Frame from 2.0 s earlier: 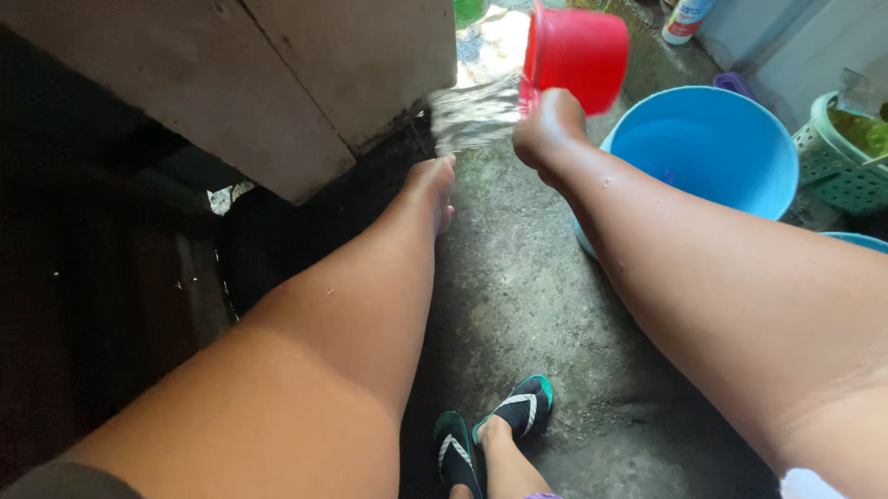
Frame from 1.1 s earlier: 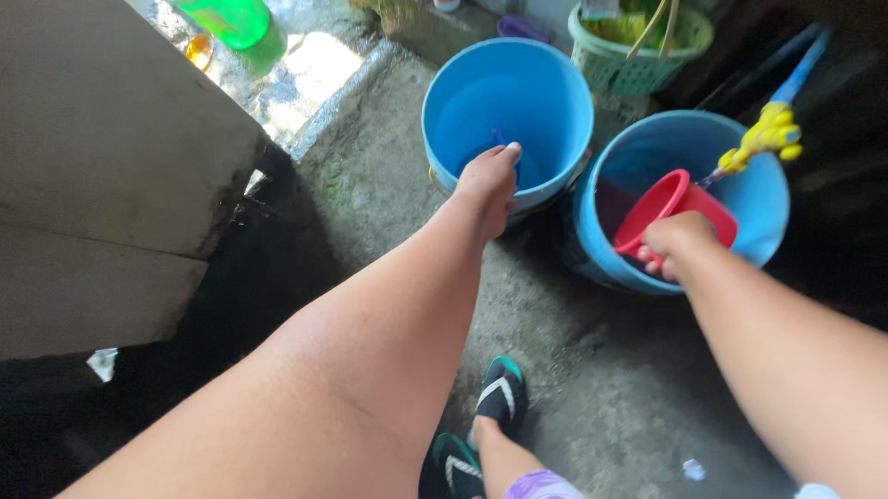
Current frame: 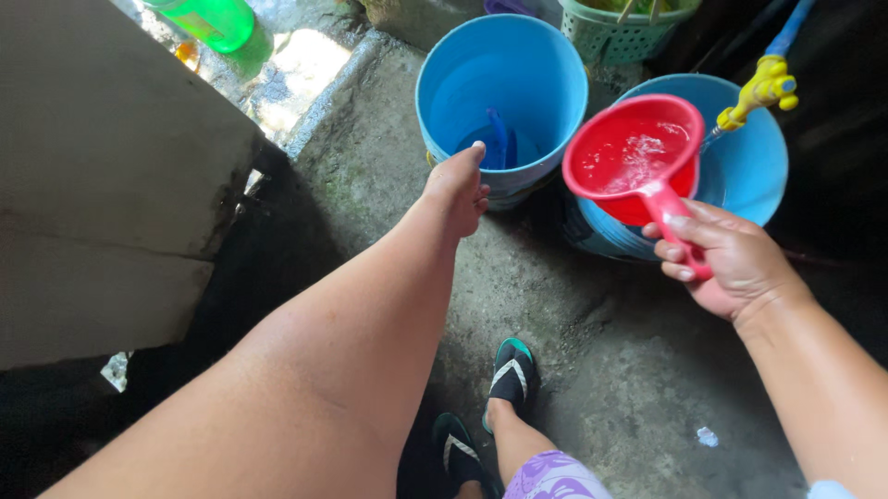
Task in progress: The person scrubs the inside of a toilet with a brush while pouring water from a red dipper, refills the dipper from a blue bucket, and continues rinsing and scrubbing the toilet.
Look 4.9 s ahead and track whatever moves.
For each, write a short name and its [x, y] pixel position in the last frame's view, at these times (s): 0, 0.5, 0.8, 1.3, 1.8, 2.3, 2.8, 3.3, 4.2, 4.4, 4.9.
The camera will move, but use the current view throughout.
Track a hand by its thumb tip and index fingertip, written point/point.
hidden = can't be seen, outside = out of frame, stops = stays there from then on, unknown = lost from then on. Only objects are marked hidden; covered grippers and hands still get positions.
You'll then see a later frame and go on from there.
red plastic dipper: [635, 159] [305, 153] [324, 158] [507, 78] [664, 110] outside [675, 195] [659, 198] [636, 199] [657, 181] [862, 227]
left hand: [479, 146]/[478, 163] [260, 179]/[271, 190] [257, 178]/[270, 192] [451, 56]/[437, 95] [673, 90]/[605, 74] [857, 132]/[780, 121] [671, 134]/[645, 157] [672, 134]/[652, 156] [628, 145]/[611, 160] [640, 136]/[613, 147] [870, 146]/[826, 144]
right hand: [670, 218]/[654, 212] [348, 220]/[341, 199] [384, 200]/[373, 182] [569, 116]/[532, 122] [673, 187]/[673, 177] outside [704, 247]/[705, 241] [683, 221]/[678, 221] [663, 241]/[671, 228] [674, 248]/[680, 233] [847, 307]/[844, 300]

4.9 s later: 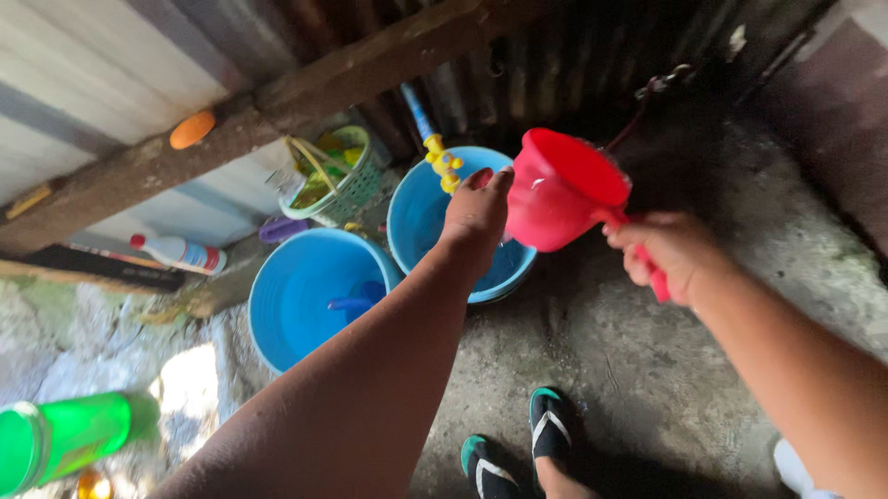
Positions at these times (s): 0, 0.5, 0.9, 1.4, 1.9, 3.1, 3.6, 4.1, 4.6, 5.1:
red plastic dipper: [565, 190] [695, 92] [569, 208] [751, 181] [673, 226] [462, 239] [469, 247] [442, 246] [470, 269] [578, 350]
left hand: [506, 170]/[496, 173] [549, 162]/[544, 174] [494, 183]/[494, 193] [617, 207]/[605, 215] [597, 211]/[583, 219] [438, 253]/[434, 261] [426, 248]/[432, 254] [414, 279]/[426, 254] [455, 252]/[459, 232] [519, 289]/[524, 278]
right hand: [613, 235]/[609, 230] [699, 152]/[708, 147] [586, 257]/[601, 258] [771, 234]/[767, 234] [664, 281]/[675, 287] [471, 288]/[477, 285] [468, 277]/[472, 274] [466, 279]/[477, 286] [470, 316]/[470, 327] [558, 381]/[552, 393]

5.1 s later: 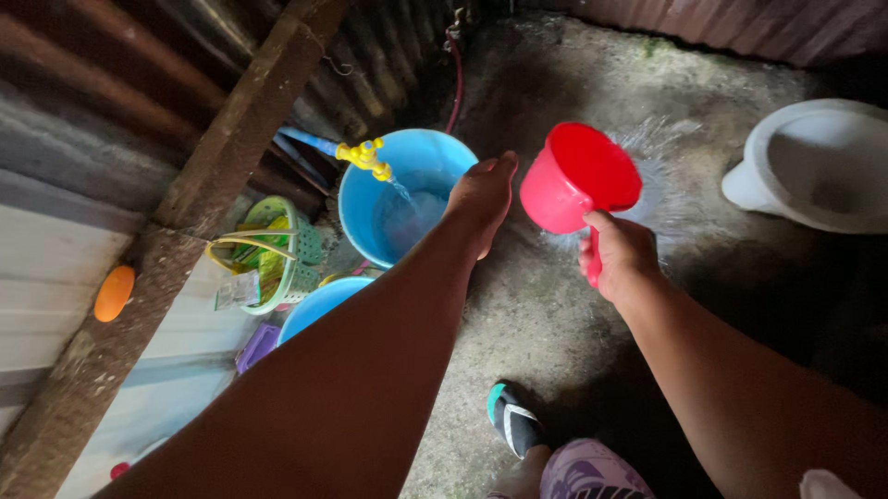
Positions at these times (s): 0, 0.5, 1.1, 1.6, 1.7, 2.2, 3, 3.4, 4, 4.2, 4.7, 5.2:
red plastic dipper: [579, 180] [596, 128] outside outside outside outside [439, 216] [434, 231] [436, 208] [488, 185] [674, 12] outside
left hand: [513, 153]/[503, 161] [566, 77]/[564, 93] outside outside outside outside [389, 222]/[401, 233] [396, 253]/[405, 259] [422, 212]/[429, 219] [453, 181]/[451, 190] [636, 15]/[611, 32] outside
right hand: [586, 213]/[588, 227] [604, 167]/[616, 173] outside outside outside outside [457, 228]/[462, 225] [451, 247]/[452, 245] [480, 243]/[480, 244] [522, 227]/[524, 232] [692, 87]/[682, 94] outside

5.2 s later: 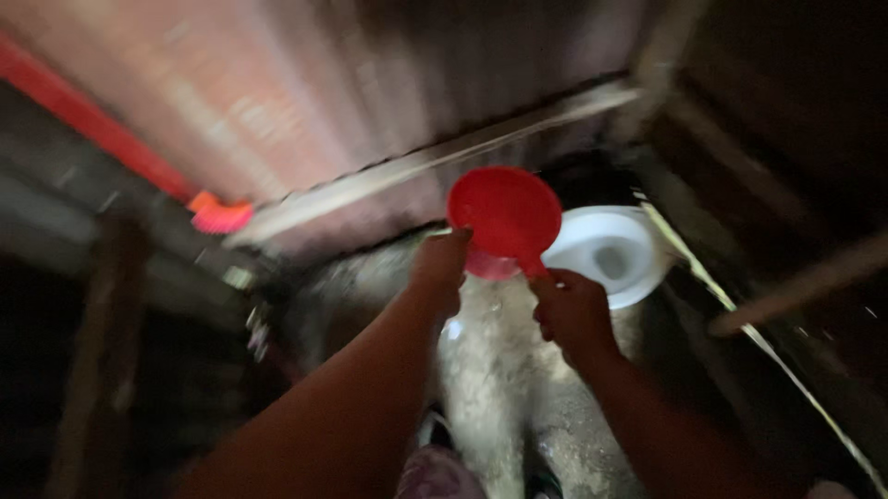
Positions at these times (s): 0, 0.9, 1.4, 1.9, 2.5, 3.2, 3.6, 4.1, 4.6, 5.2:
red plastic dipper: [505, 222] [578, 165] [559, 85] [592, 83] [632, 181] [587, 191] [663, 252] [659, 315] outside outside
left hand: [467, 233]/[472, 251] [574, 155]/[574, 170] [551, 82]/[543, 100] [570, 76]/[570, 94] [617, 146]/[608, 162] [609, 157]/[602, 176] [617, 181]/[609, 196] [636, 279]/[626, 293] [532, 447]/[516, 447] [482, 478]/[487, 470]
right hand: [533, 282]/[533, 281] [566, 188]/[562, 203] [585, 127]/[577, 133] [596, 109]/[586, 120] [652, 230]/[635, 232] [581, 219]/[578, 225] [671, 301]/[653, 302] [608, 337]/[605, 346] outside outside

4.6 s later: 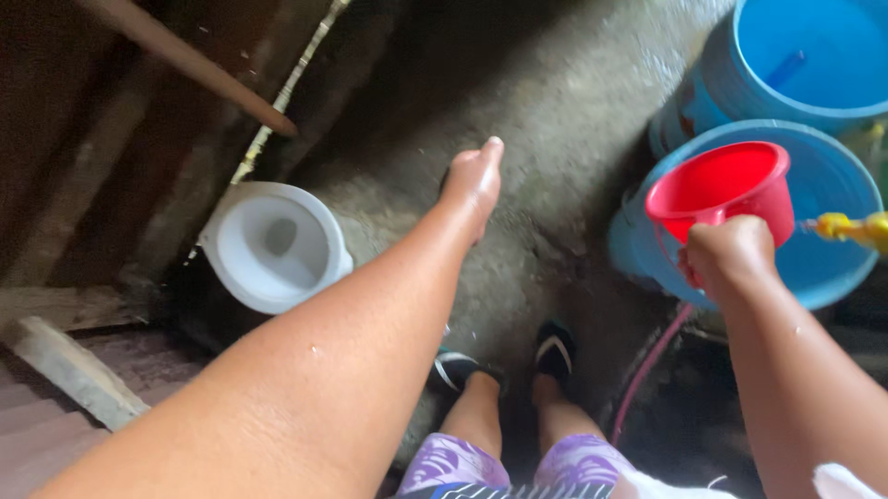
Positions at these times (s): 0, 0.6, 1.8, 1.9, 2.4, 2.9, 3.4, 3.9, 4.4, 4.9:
red plastic dipper: [721, 198] [723, 243] [690, 227] [700, 231] [714, 190] [398, 187] [205, 284] [157, 201] [135, 271] [227, 189]
left hand: [496, 140]/[505, 165] [552, 180]/[540, 190] [542, 186]/[524, 198] [533, 187]/[519, 202] [549, 174]/[529, 188] [378, 230]/[362, 215] [174, 304]/[183, 310] [120, 304]/[153, 308] [86, 324]/[130, 318] [103, 315]/[144, 317]
right hand: [698, 236]/[690, 244] [681, 264]/[688, 271] [699, 251]/[698, 261] [716, 255]/[713, 263] [742, 261]/[735, 249] [473, 265]/[472, 234] [279, 290]/[270, 266] [206, 196]/[218, 190] [214, 285]/[201, 264] [269, 170]/[283, 170]

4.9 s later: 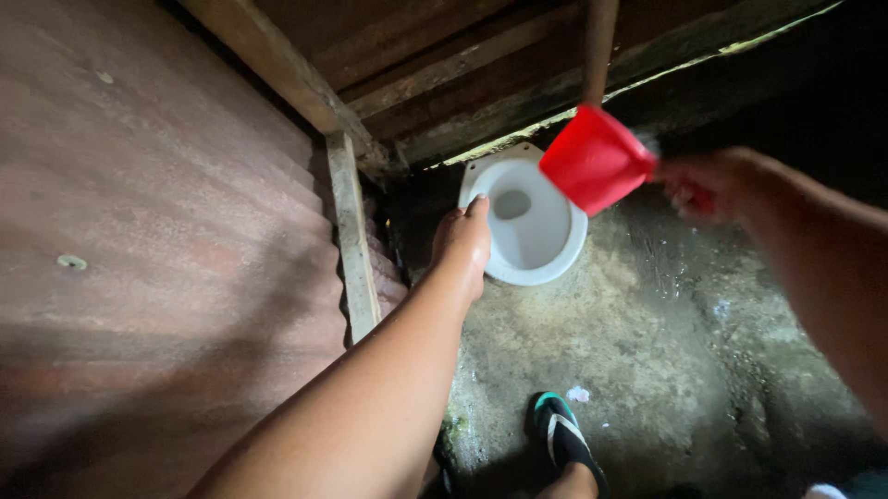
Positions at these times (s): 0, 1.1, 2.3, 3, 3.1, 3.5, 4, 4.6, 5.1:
red plastic dipper: [597, 161] [368, 178] outside outside outside outside outside outside [761, 142]
left hand: [479, 195]/[481, 213] [376, 190]/[361, 197] outside outside outside outside outside [815, 309]/[788, 304] [575, 161]/[551, 178]
right hand: [650, 171]/[659, 180] [428, 200]/[437, 207] outside outside outside outside outside outside [733, 237]/[742, 231]

